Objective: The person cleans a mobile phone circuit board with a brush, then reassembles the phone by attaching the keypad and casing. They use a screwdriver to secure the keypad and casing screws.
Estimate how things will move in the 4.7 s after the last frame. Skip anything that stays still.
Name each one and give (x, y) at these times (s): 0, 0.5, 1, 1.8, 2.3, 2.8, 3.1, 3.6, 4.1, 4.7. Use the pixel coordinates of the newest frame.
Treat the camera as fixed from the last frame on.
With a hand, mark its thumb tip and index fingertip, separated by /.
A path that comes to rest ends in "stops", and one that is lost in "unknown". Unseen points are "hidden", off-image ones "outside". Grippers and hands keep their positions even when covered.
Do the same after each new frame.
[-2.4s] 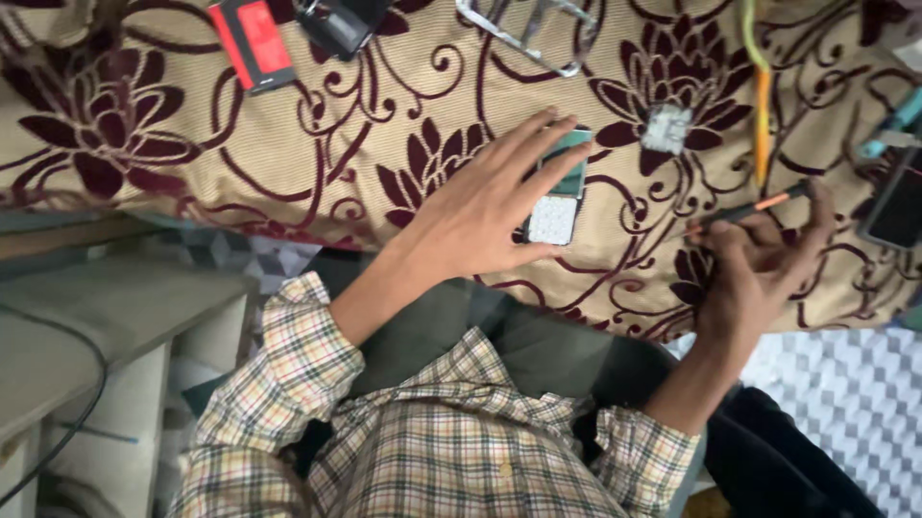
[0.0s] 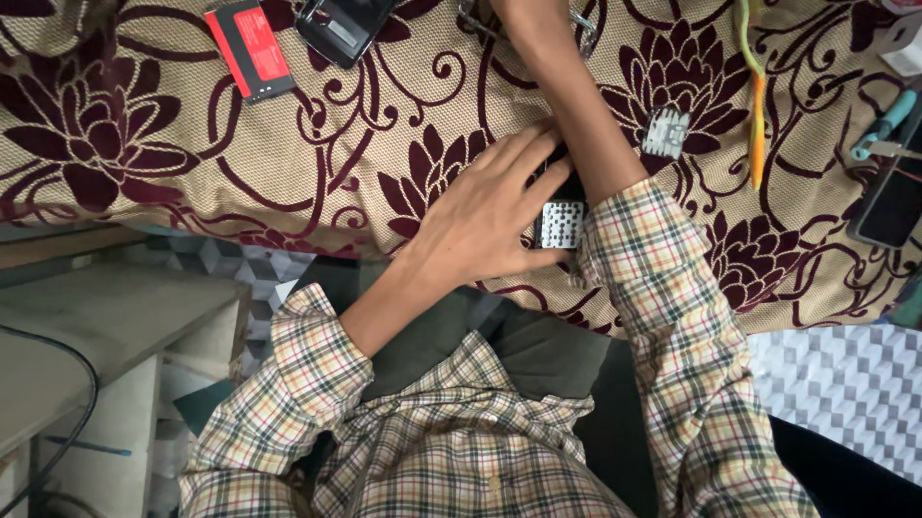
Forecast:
orange and black precision screwdriver: hidden hidden hidden (635, 232) (634, 233) (634, 235) (635, 234) (635, 239) (661, 257) (652, 259)
left hand: (560, 259)/(558, 159) (561, 258)/(555, 158) (567, 254)/(568, 148) (557, 256)/(580, 221) (555, 263)/(577, 221) (552, 266)/(577, 224) (552, 266)/(576, 223) (558, 273)/(569, 246) stops

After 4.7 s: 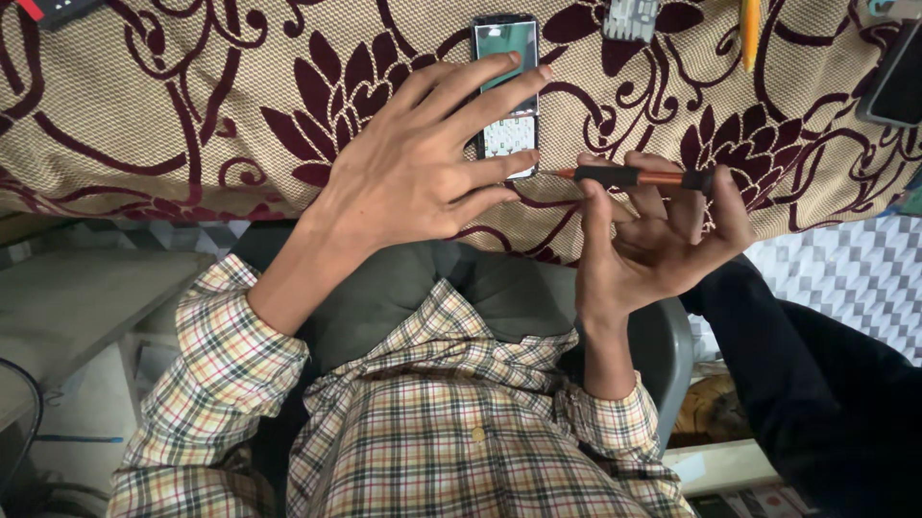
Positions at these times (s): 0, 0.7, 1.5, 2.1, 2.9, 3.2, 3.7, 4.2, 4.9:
opened keypad phone with screen and white circuit board: (507, 96) (507, 98) (506, 93) (513, 92) (494, 86) (484, 107) (484, 130) (481, 128) (477, 118)
orange and black precision screwdriver: (630, 176) (610, 173) (583, 167) (601, 167) (603, 140) (607, 102) (628, 108) (595, 103) (642, 51)
left hand: (510, 205)/(523, 162) (510, 198)/(521, 161) (499, 187)/(521, 159) (492, 186)/(517, 157) (483, 180)/(537, 87) (491, 169)/(522, 77) (490, 176)/(496, 88) (490, 177)/(493, 89) (495, 158)/(470, 80)
right hand: (598, 180)/(711, 183) (573, 173)/(671, 168) (566, 187)/(629, 173) (564, 168)/(654, 158) (586, 148)/(656, 129) (592, 109)/(657, 88) (586, 103)/(684, 92) (586, 106)/(631, 88) (616, 69)/(714, 37)

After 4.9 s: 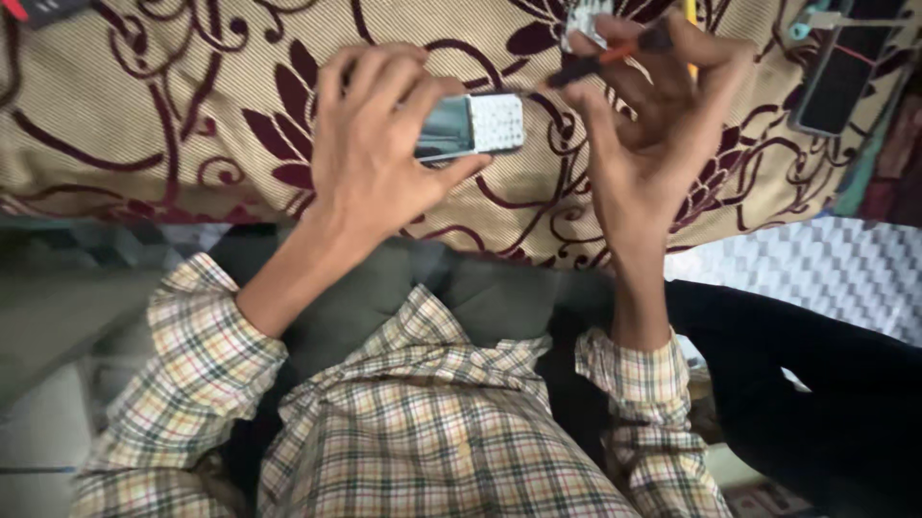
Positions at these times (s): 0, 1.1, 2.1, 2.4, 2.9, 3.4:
opened keypad phone with screen and white circuit board: (461, 125) (456, 126) (471, 129) (474, 132) stops
orange and black precision screwdriver: (604, 59) (596, 67) (600, 71) (604, 87) (599, 77) (599, 49)
left hand: (477, 163)/(454, 91) (471, 164)/(440, 95) (487, 164)/(455, 89) (488, 168)/(459, 94) (492, 168)/(463, 95) (496, 174)/(469, 100)
right hand: (583, 76)/(662, 44) (576, 65)/(669, 46) (574, 93)/(650, 63) (568, 87)/(646, 67) (565, 86)/(637, 60) (556, 59)/(648, 20)

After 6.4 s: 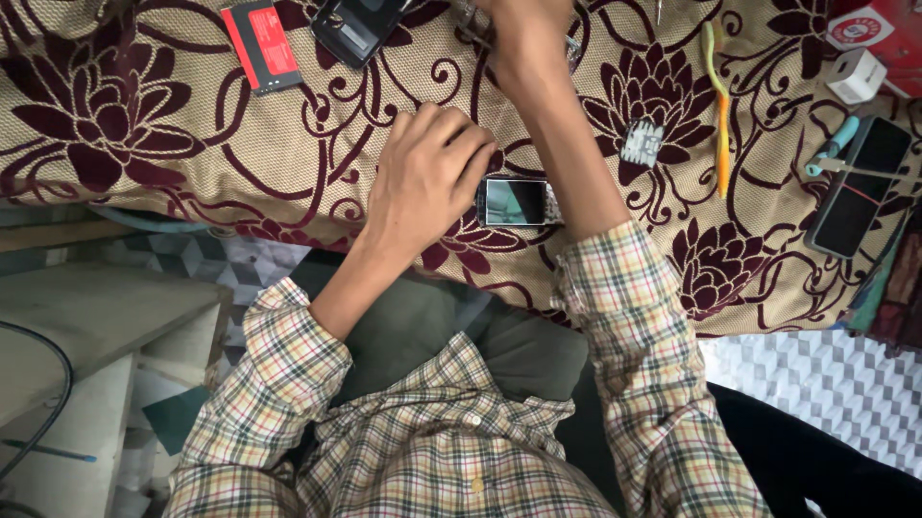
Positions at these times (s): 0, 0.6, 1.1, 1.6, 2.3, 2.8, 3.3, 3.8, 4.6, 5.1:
opened keypad phone with screen and white circuit board: (530, 201) (532, 199) (540, 220) stops
orange and black precision screwdriver: hidden (644, 171) (643, 202) (639, 209) (636, 213) (633, 211) (635, 211) (634, 212) (640, 217) (641, 224)
left hand: (490, 150)/(486, 137) (498, 157)/(487, 140) (529, 271)/(541, 194) (515, 244)/(548, 229) (517, 246)/(544, 234) (517, 245)/(544, 232) (517, 244)/(544, 231) (516, 245)/(545, 231) (577, 260)/(593, 217) (570, 250)/(578, 225)

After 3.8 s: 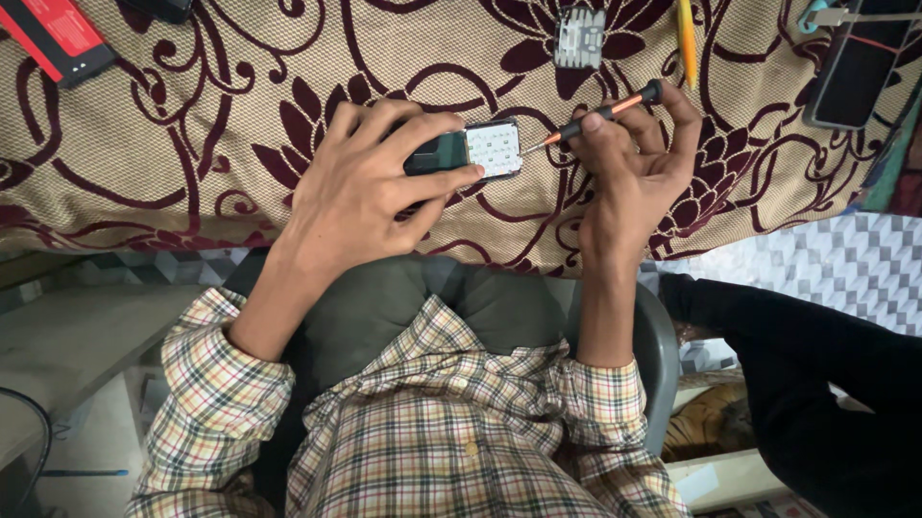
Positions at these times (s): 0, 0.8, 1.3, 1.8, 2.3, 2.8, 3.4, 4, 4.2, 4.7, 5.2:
orange and black precision screwdriver: (595, 119) (603, 125) (605, 133) (600, 133) (600, 132) (601, 132) (599, 134) (602, 134) (601, 135) (588, 148) (585, 159)
left hand: (446, 195)/(476, 171) (523, 199)/(530, 142) (515, 187)/(519, 155) (514, 181)/(511, 150) (514, 180)/(512, 149) (513, 180)/(511, 150) stops
right hand: (594, 118)/(656, 82) (602, 128)/(669, 94) (604, 136)/(678, 107) (599, 136)/(672, 107) (598, 135)/(674, 105) (599, 135)/(675, 105) (596, 138)/(674, 112) (598, 142)/(676, 118) (600, 142)/(676, 119) (569, 151)/(642, 139) (566, 164)/(638, 156)

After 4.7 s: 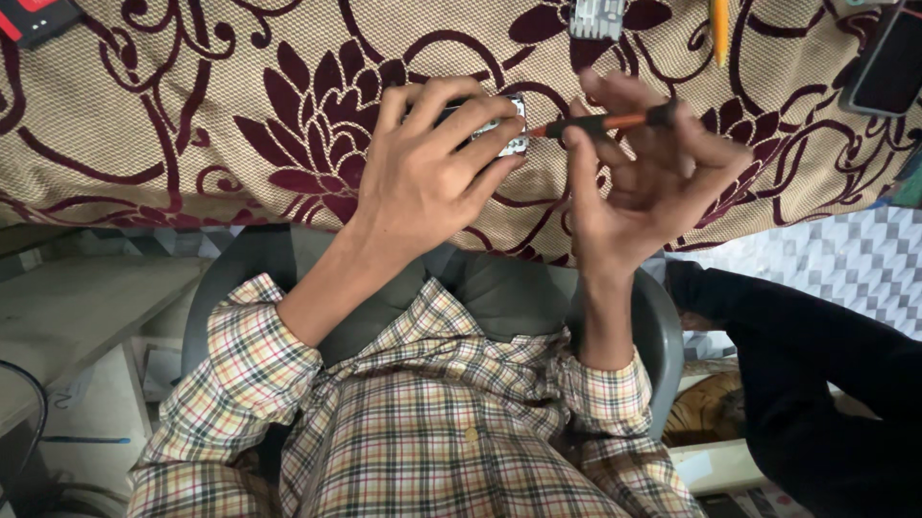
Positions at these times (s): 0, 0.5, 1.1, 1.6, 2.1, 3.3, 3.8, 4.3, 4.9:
orange and black precision screwdriver: (604, 124) (599, 136) (591, 134) (599, 110) (588, 116) (640, 131) (607, 131) (592, 129) (591, 125)
left hand: (516, 159)/(512, 124) (516, 164)/(516, 125) (516, 163)/(515, 122) (510, 177)/(512, 106) (508, 173)/(500, 100) (509, 165)/(510, 118) (511, 163)/(516, 123) stops
right hand: (582, 126)/(667, 114) (578, 141)/(661, 133) (567, 134)/(648, 129) (557, 123)/(657, 99) (563, 123)/(637, 104) (640, 133)/(730, 130) (605, 140)/(674, 138) (572, 150)/(645, 134) (583, 136)/(644, 132)

